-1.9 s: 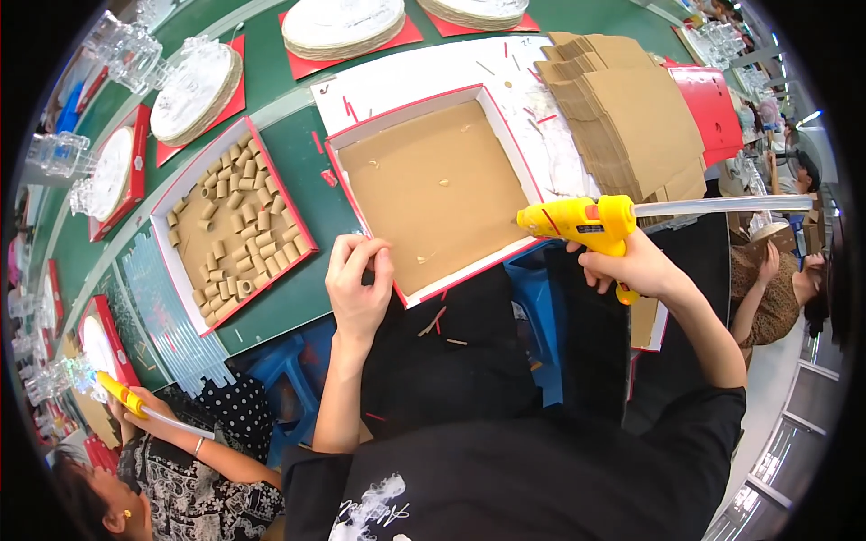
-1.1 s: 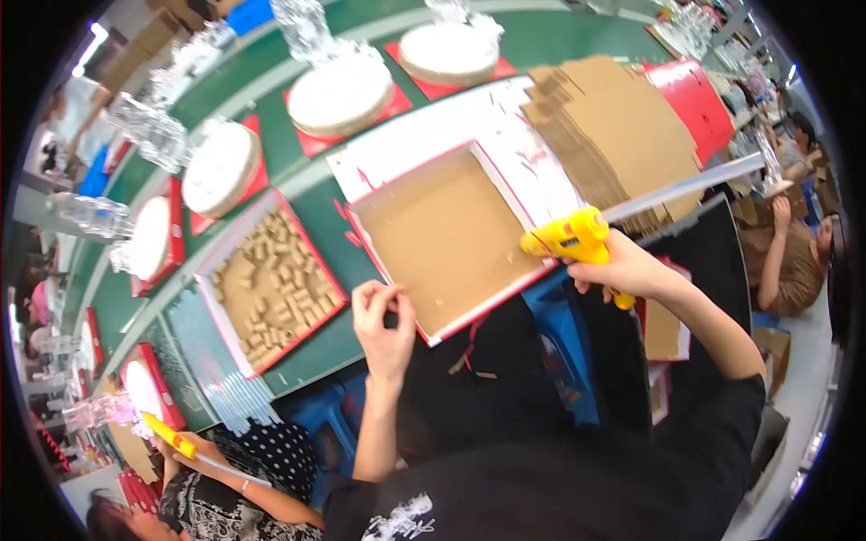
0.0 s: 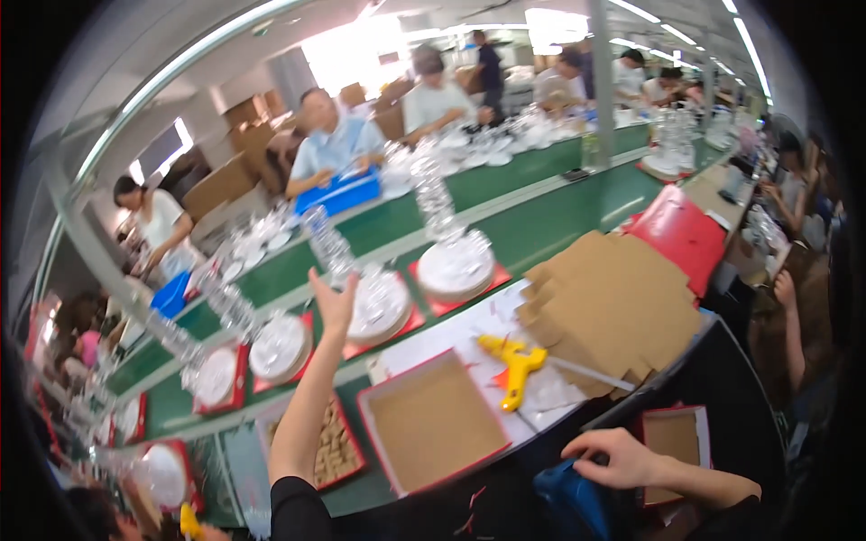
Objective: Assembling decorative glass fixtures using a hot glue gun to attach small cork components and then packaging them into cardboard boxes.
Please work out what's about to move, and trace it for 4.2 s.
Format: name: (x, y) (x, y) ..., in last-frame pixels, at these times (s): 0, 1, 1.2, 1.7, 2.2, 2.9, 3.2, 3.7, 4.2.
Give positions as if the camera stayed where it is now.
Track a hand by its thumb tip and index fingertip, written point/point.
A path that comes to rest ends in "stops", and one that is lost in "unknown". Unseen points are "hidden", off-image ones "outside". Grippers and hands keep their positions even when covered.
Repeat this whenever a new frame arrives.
shallow red cardboard box: (433, 423) (433, 423) (433, 423) (433, 423) (425, 410) (442, 442) stops
clear glass figurine on round white base: (360, 287) (409, 396) (425, 387) (415, 377) (398, 357) (419, 420) (430, 415) (442, 417) (437, 412)
left hand: (353, 276)/(318, 267) (351, 368)/(378, 353) (390, 365)/(412, 362) (380, 366)/(395, 341) (364, 344)/(373, 349) (389, 421)/(403, 396) (407, 412)/(413, 399) (420, 424)/(429, 410) (395, 463)/(391, 458)
right hand: (579, 465)/(569, 451) (575, 466)/(564, 465) (584, 467)/(574, 467) (570, 466)/(559, 465) (492, 443)/(481, 415) (472, 400)/(472, 393) (441, 401)/(436, 395) (446, 416)/(438, 405) (495, 428)/(496, 419)

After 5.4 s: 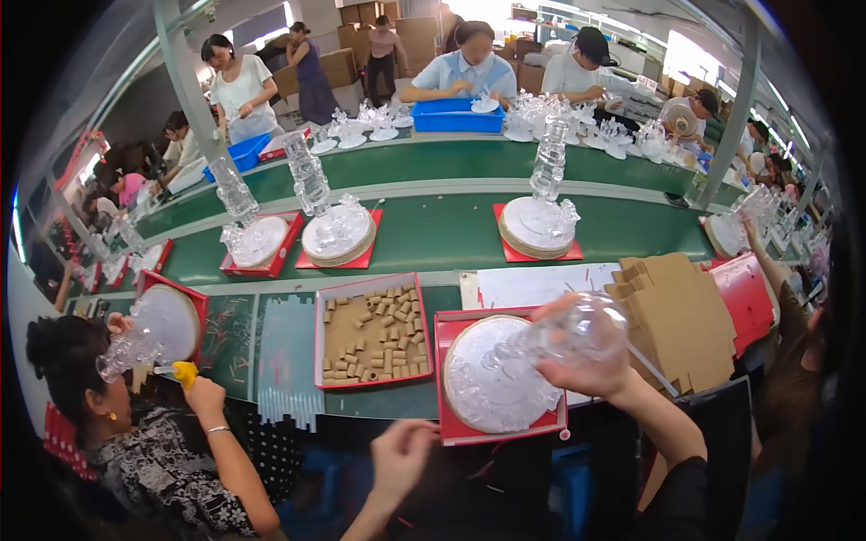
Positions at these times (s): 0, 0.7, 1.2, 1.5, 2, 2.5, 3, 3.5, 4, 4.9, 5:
yellow hot glue gun: (587, 329) (587, 329) (587, 329) (593, 331) (582, 318) (595, 316) (636, 327) (615, 384) (582, 402) stops
shallow red cardboard box: (499, 377) (460, 431) (499, 347) stops
clear glass figurine on round white base: (530, 357) (533, 403) (512, 299) stops
small brown cork tube: hidden hidden hidden hidden hidden hidden (361, 342) (398, 361) (479, 380) stops
left hand: (431, 431)/(430, 424) (407, 413)/(462, 400) (374, 374)/(368, 358) (379, 377)/(376, 361) (374, 382)/(376, 370) (351, 366)/(353, 358) (365, 351)/(361, 338) (395, 358)/(399, 354) (475, 385)/(474, 372) stops
right hand: (538, 371)/(554, 305) (671, 361)/(667, 270) (525, 272)/(531, 238) (605, 341)/(605, 334) (606, 319)/(584, 331) (604, 320)/(591, 327) (644, 371)/(619, 332) (613, 425)/(595, 403) (586, 439)/(579, 438) (582, 436)/(573, 425) (582, 437)/(573, 425)

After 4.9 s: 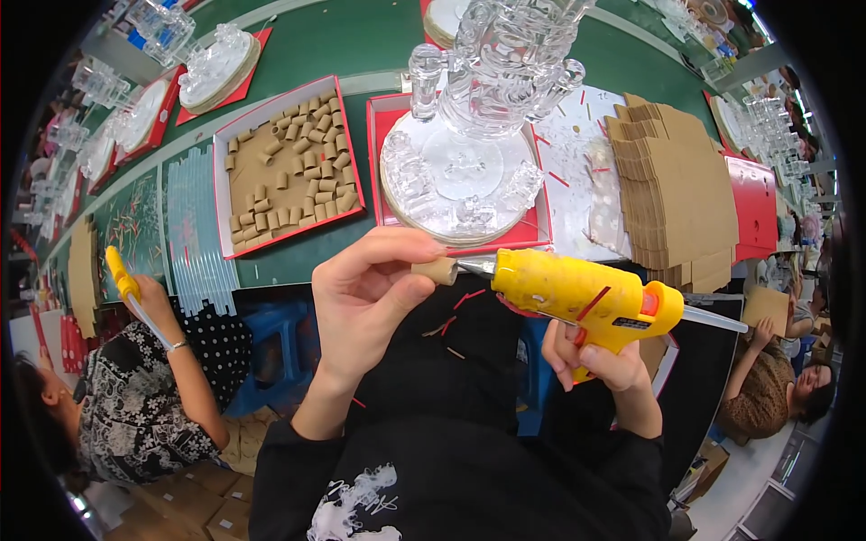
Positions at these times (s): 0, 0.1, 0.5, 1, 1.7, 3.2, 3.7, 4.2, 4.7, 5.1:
yellow hot glue gun: (589, 299) (589, 299) (586, 296) (648, 187) (598, 163) (598, 163) (598, 163) (598, 163) (589, 158) (598, 134)
small brown cork tube: (434, 270) (432, 270) (428, 259) (439, 268) (566, 285) (556, 246) (551, 245) (547, 247) stops
left hand: (433, 283)/(432, 251) (432, 284)/(427, 248) (427, 276)/(417, 243) (436, 283)/(437, 251) (566, 297)/(571, 267) (528, 251)/(537, 234) stops
right hand: (582, 352)/(573, 333) (581, 354)/(572, 333) (582, 355)/(564, 329) (638, 193)/(620, 184) (588, 282)/(571, 266) (565, 256)/(562, 241) (561, 254)/(558, 243) (558, 255)/(556, 242) (609, 171)/(585, 182) (606, 135)/(588, 143)

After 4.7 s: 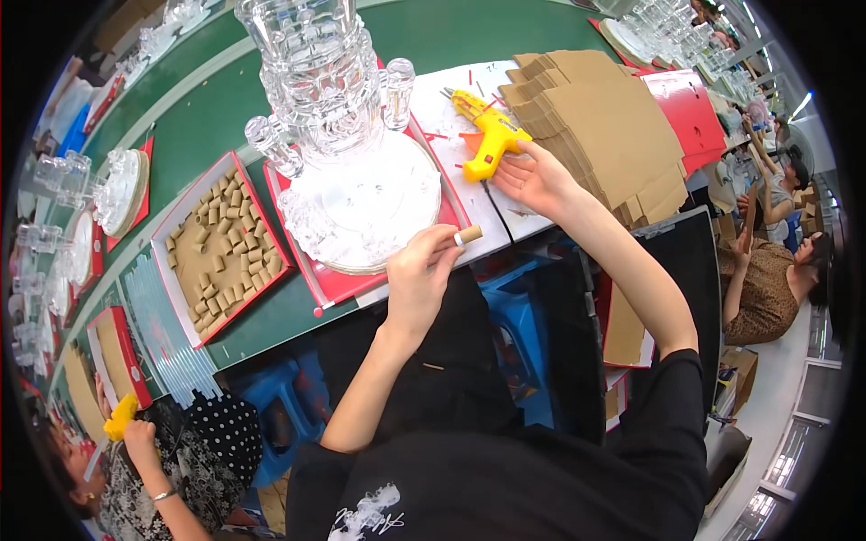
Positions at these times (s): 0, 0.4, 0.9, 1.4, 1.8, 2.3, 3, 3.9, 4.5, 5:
yellow hot glue gun: (492, 134) (488, 107) (596, 204) (573, 234) (567, 225) (568, 230) (569, 235) (593, 250) (602, 236) (601, 209)
small brown cork tube: (470, 234) (468, 237) (467, 233) (463, 232) (464, 233) (461, 232) (463, 231) (450, 231) (447, 230) (459, 231)
left hand: (457, 249)/(454, 231) (458, 251)/(455, 233) (454, 245)/(451, 227) (446, 243)/(448, 223) (446, 244)/(449, 225) (445, 244)/(447, 227) (447, 245)/(448, 227) (441, 242)/(442, 238) (435, 245)/(437, 241) (446, 251)/(448, 240)
right hand: (519, 138)/(501, 157) (499, 104)/(485, 119) (604, 265)/(576, 219) (577, 284)/(564, 267) (574, 272)/(561, 260) (575, 275)/(563, 268) (572, 282)/(562, 272) (581, 287)/(573, 272) (579, 272)/(570, 255) (579, 247)/(571, 216)

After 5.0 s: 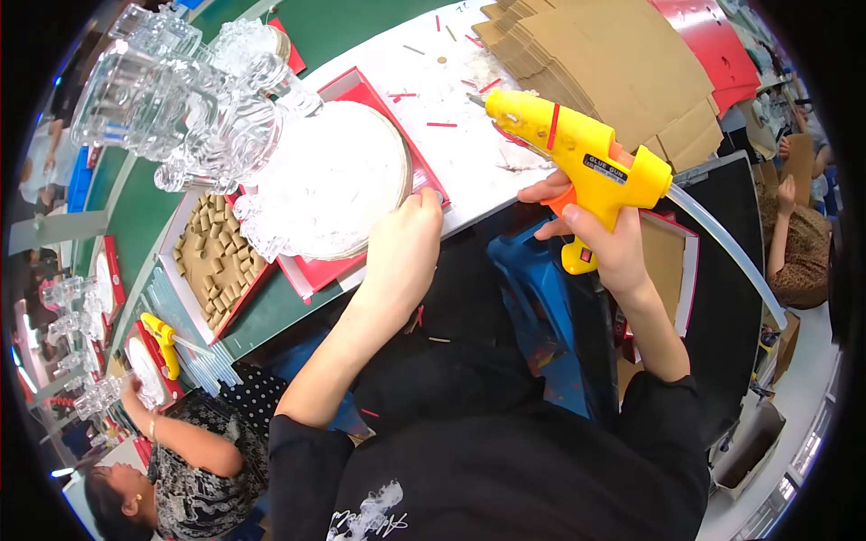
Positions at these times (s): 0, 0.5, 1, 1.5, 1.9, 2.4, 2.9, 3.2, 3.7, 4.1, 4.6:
yellow hot glue gun: (585, 156) (601, 167) (594, 170) (588, 179) (558, 148) (496, 76) (489, 77) (489, 77) (489, 77) (489, 77) (497, 73)
shallow red cardboard box: (341, 184) (341, 184) (354, 60) outside stops
clear glass figurine on round white base: (250, 142) (250, 142) outside outside outside stops
shallow red cardboard box: (659, 270) (659, 270) (659, 270) (659, 270) (659, 270) (659, 270) (654, 276) (695, 274) (741, 476) (331, 181) (335, 171)
left hand: (426, 222)/(426, 210) (195, 181)/(90, 200) unknown
right hand: (569, 207)/(558, 167) (570, 212)/(566, 166) (559, 210)/(563, 155) (550, 225)/(554, 171) (539, 187)/(538, 152) (517, 85)/(514, 91) (635, 265)/(649, 258) (690, 277)/(688, 267) (668, 190)/(536, 22) (549, 104)/(537, 103) (500, 82)/(498, 97)

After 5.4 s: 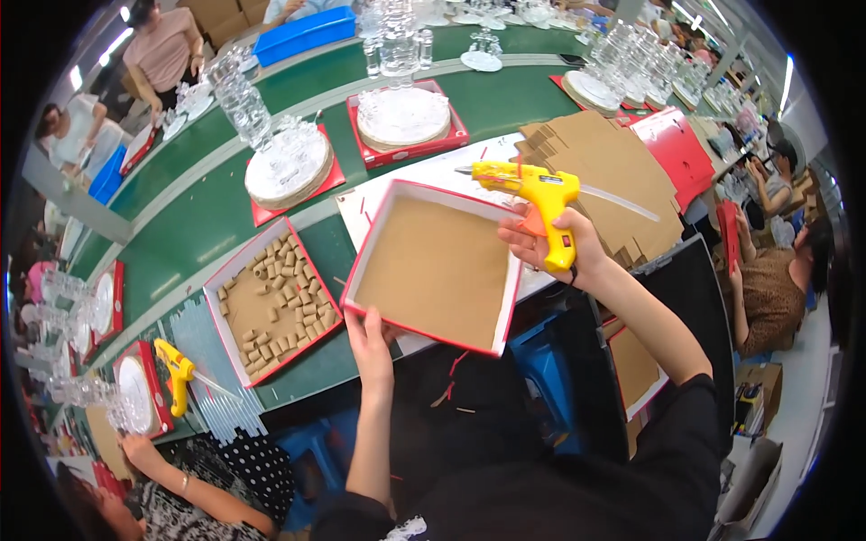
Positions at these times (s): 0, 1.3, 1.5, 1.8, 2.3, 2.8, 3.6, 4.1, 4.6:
yellow hot glue gun: (539, 193) (447, 239) (453, 236) (501, 214) (503, 211) (493, 257) (483, 307) (481, 310) (537, 280)
right hand: (551, 222)/(515, 210) (452, 273)/(454, 262) (463, 269)/(460, 256) (500, 245)/(498, 237) (503, 241)/(504, 238) (496, 293)/(494, 282) (496, 345)/(488, 330) (496, 348)/(497, 341) (546, 312)/(552, 308)

